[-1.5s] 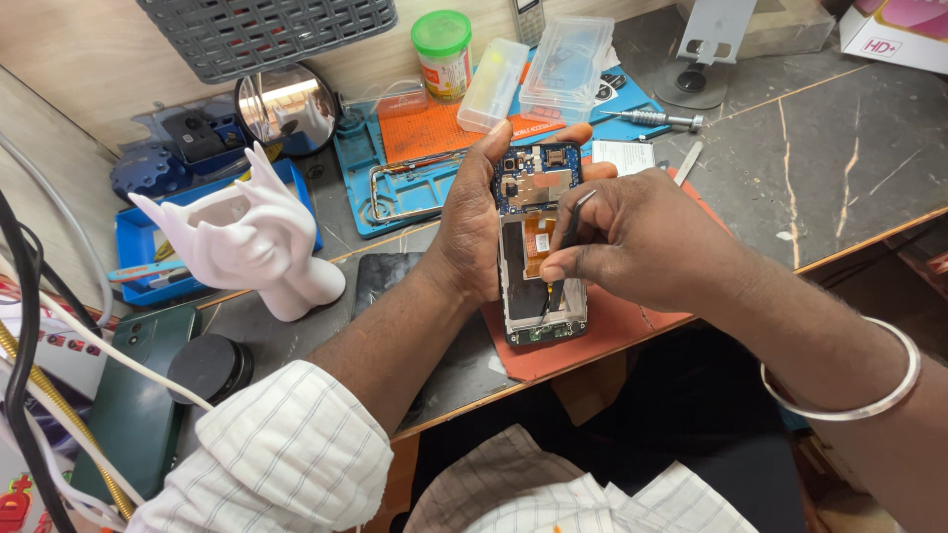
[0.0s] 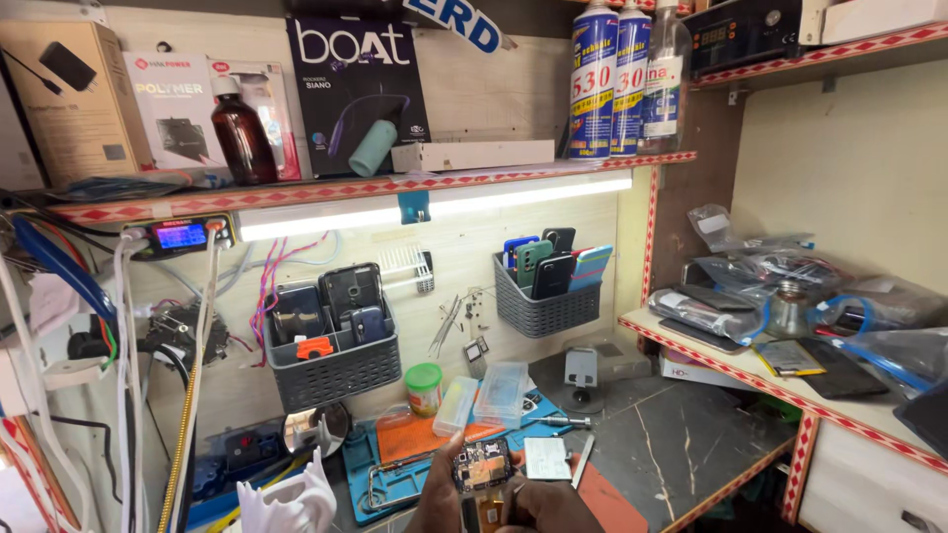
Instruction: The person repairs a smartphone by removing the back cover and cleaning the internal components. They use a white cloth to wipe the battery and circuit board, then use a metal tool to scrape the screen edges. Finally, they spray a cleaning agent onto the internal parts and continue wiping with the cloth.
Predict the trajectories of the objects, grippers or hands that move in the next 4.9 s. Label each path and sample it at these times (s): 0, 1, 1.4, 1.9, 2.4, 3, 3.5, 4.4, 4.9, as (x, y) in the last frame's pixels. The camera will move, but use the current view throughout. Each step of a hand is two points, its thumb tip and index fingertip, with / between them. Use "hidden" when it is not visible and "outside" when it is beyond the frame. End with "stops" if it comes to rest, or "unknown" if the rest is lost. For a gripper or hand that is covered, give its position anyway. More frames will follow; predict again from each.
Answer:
opened black smartphone: (487, 489) (499, 504) (501, 505) (499, 506) (499, 505) (497, 506) (503, 509) (512, 482) (507, 465)
left hand: (457, 434)/(507, 451) (464, 427)/(518, 450) (469, 431)/(510, 440) (476, 438)/(496, 432) (472, 438)/(497, 433) (508, 469)/(481, 427) (517, 488)/(505, 484) (510, 483)/(494, 482) (509, 480)/(496, 478)
right hand: (502, 510)/(510, 501) outside/(526, 530) outside/(527, 525) outside/(521, 529) (508, 530)/(524, 528) (511, 528)/(531, 524) (510, 526)/(509, 511) (604, 242)/(639, 248) (574, 91)/(633, 39)

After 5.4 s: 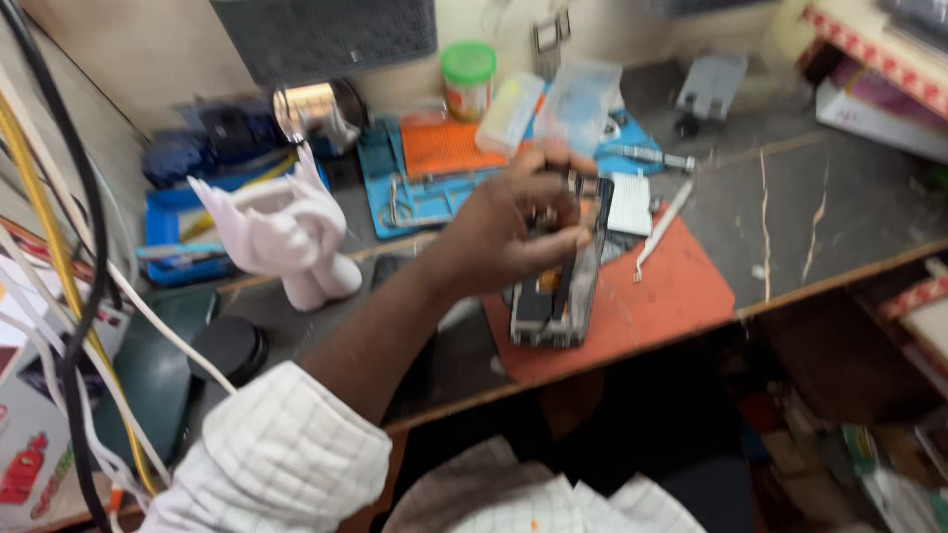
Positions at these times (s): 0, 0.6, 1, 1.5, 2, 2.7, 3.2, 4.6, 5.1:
opened black smartphone: (560, 264) (540, 271) (536, 275) (534, 278) (534, 279) (535, 276) (534, 277) (541, 277) (551, 275)
black tweezers: (567, 269) (550, 276) (540, 283) (541, 284) (541, 285) (540, 284) (540, 285) (548, 287) (560, 281)
blue and white spray can: outside (633, 441) (579, 450) (577, 454) (578, 457) (580, 456) (580, 458) (836, 173) (831, 179)
left hand: (586, 237)/(564, 227) (566, 241)/(545, 233) (564, 241)/(539, 237) (567, 241)/(540, 240) (566, 240)/(540, 240) (567, 242)/(539, 240) (566, 243)/(539, 240) (569, 247)/(542, 244) (579, 249)/(557, 238)

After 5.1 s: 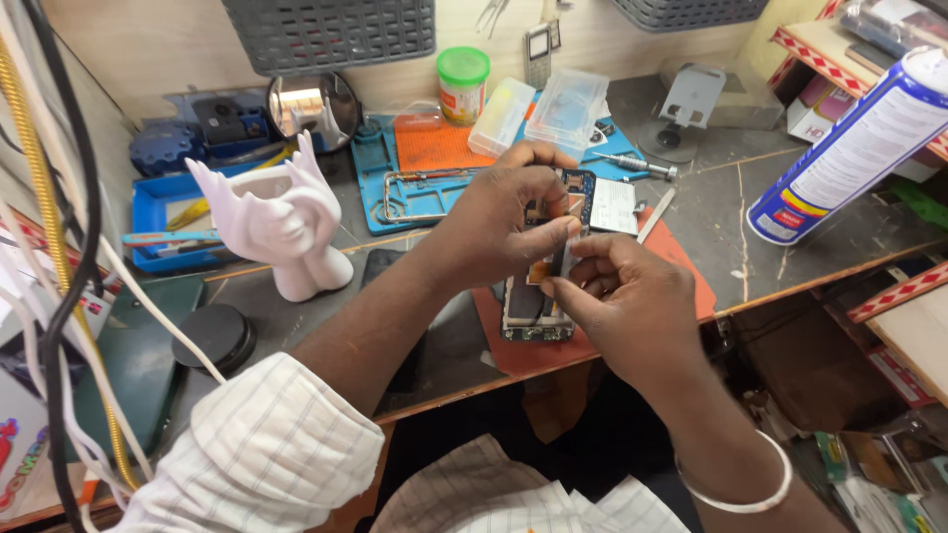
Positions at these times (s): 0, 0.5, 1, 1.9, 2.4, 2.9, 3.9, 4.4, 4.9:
opened black smartphone: (545, 259) (532, 268) (530, 259) (534, 260) (535, 260) (568, 254) (631, 250) (629, 238) (532, 202)
black tweezers: (555, 266) (552, 279) (546, 267) (546, 272) (545, 269) (581, 272) hidden hidden (544, 216)
left hand: (573, 231)/(550, 221) (579, 228)/(559, 200) (499, 147)/(535, 141) (509, 149)/(542, 140) (507, 153)/(546, 140) (541, 176)/(624, 226) (597, 232)/(603, 288) (599, 226)/(596, 288) (471, 133)/(580, 179)
right hand: (552, 282)/(573, 252) (552, 273)/(560, 266) (535, 273)/(545, 274) (542, 279)/(554, 270) (534, 283)/(547, 271) (572, 297)/(568, 288) (601, 295)/(607, 291) (600, 283)/(604, 277) (839, 148)/outside

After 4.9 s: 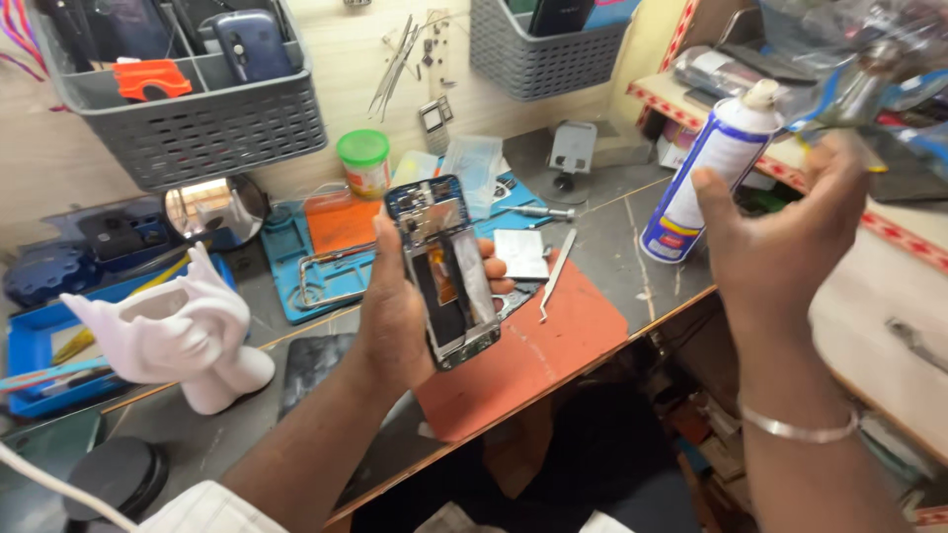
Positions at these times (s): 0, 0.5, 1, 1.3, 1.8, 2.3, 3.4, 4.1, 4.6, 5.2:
opened black smartphone: (443, 271) (428, 253) (495, 322) (500, 331) (506, 331) (508, 332) (456, 283) (452, 286) (448, 281) (463, 299)
black tweezers: (456, 281) (450, 255) hidden hidden hidden hidden (463, 276) (454, 275) (448, 272) (468, 292)
blue and white spray can: (708, 175) (641, 342) (565, 445) (565, 442) (566, 440) (566, 441) (747, 175) (708, 180) (719, 180) (719, 180)
left hand: (373, 222)/(482, 242) (401, 260)/(462, 211) (544, 407)/(513, 269) (556, 418)/(519, 278) (562, 419)/(527, 277) (568, 415)/(528, 279) (398, 230)/(476, 252) (384, 228)/(477, 255) (364, 228)/(474, 245) (418, 234)/(498, 262)
right hand: (694, 175)/(801, 149) (650, 295)/(715, 229) (548, 398)/(574, 318) (556, 388)/(568, 316) (555, 380)/(566, 319) (553, 376)/(567, 315) (741, 159)/(816, 94) (684, 159)/(786, 83) (721, 202)/(800, 163) (513, 297)/(524, 262)

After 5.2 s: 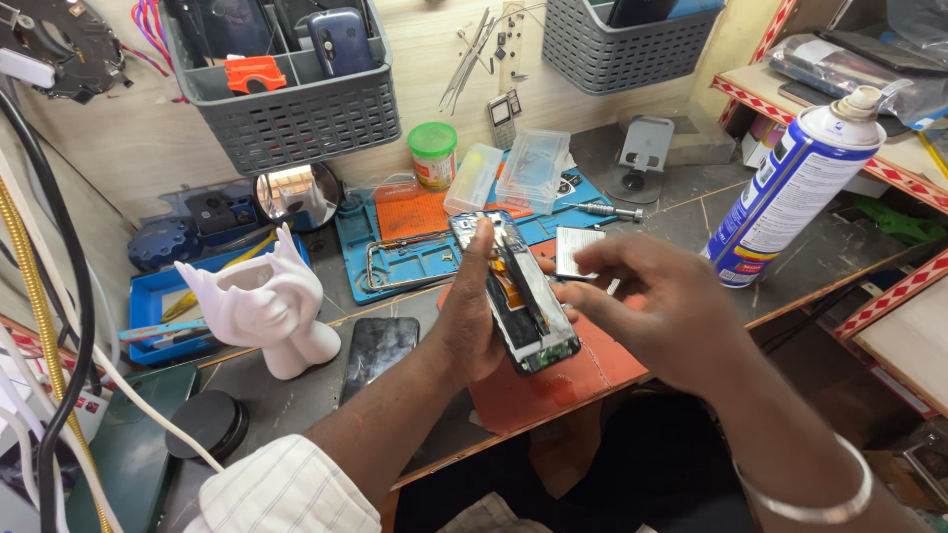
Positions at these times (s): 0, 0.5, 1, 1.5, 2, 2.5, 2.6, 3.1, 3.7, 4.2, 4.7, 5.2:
opened black smartphone: (515, 292) (519, 296) (558, 300) (555, 290) (552, 297) (555, 303) (552, 304) (569, 276) (582, 280) (572, 283) (587, 275) (563, 265)
black tweezers: (521, 286) (528, 290) hidden hidden hidden hidden hidden hidden (598, 284) (662, 261) (749, 288) (693, 328)
left hand: (478, 223)/(553, 259) (491, 232)/(560, 277) (557, 302)/(569, 315) (559, 293)/(563, 311) (553, 284)/(573, 324) (550, 280)/(568, 311) (550, 279)/(568, 311) (545, 253)/(585, 299) (551, 259)/(604, 309) (551, 265)/(606, 314) (550, 251)/(627, 293) (546, 259)/(599, 282)
right hand: (570, 295)/(583, 261) (523, 306)/(538, 298) (576, 296)/(558, 288) (577, 291)/(559, 279) (576, 291)/(544, 280) (572, 289)/(547, 282) (572, 290)/(547, 281) (576, 290)/(590, 286) (584, 293)/(588, 273) (624, 272)/(642, 268) (753, 280)/(748, 274) (703, 310)/(671, 313)

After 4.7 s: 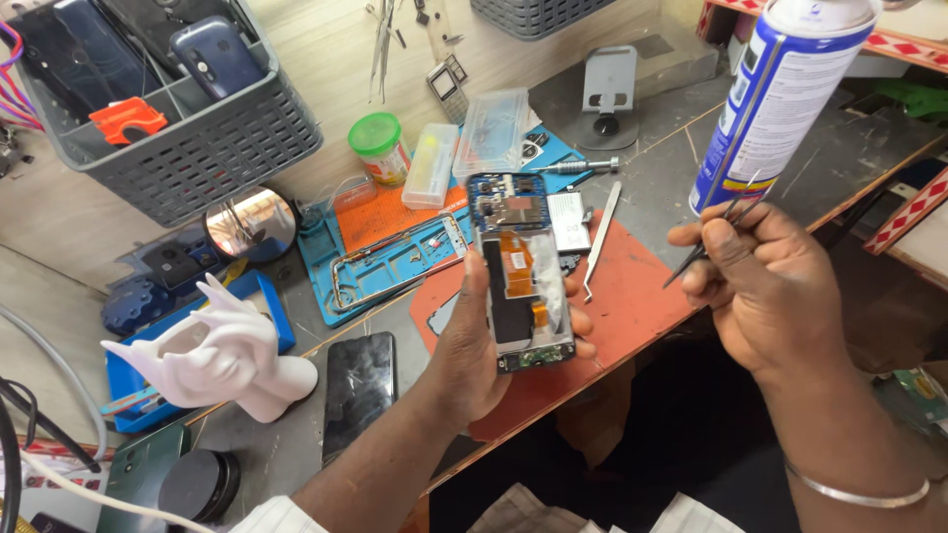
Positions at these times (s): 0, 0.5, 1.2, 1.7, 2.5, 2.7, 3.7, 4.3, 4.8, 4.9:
opened black smartphone: (520, 271) (496, 262) (492, 262) (505, 267) (514, 262) (516, 262) (519, 268) (531, 273) stops
black tweezers: (717, 237) (659, 298) (623, 306) (714, 291) (687, 334) (683, 323) (667, 321) (651, 327) (665, 356) (666, 358)
left hand: (467, 256)/(574, 277) (468, 264)/(546, 267) (496, 271)/(512, 256) (487, 261)/(491, 254) (494, 269)/(493, 254) (495, 270)/(496, 254) (510, 281)/(507, 264) (515, 281)/(516, 278) stops
right hand: (719, 227)/(714, 220) (664, 277)/(634, 284) (632, 284)/(613, 262) (820, 318)/(674, 268) (651, 334)/(646, 303) (653, 333)/(645, 309) (634, 330)/(628, 312) (611, 339)/(614, 329) (613, 354)/(618, 346) (616, 354)/(620, 346)

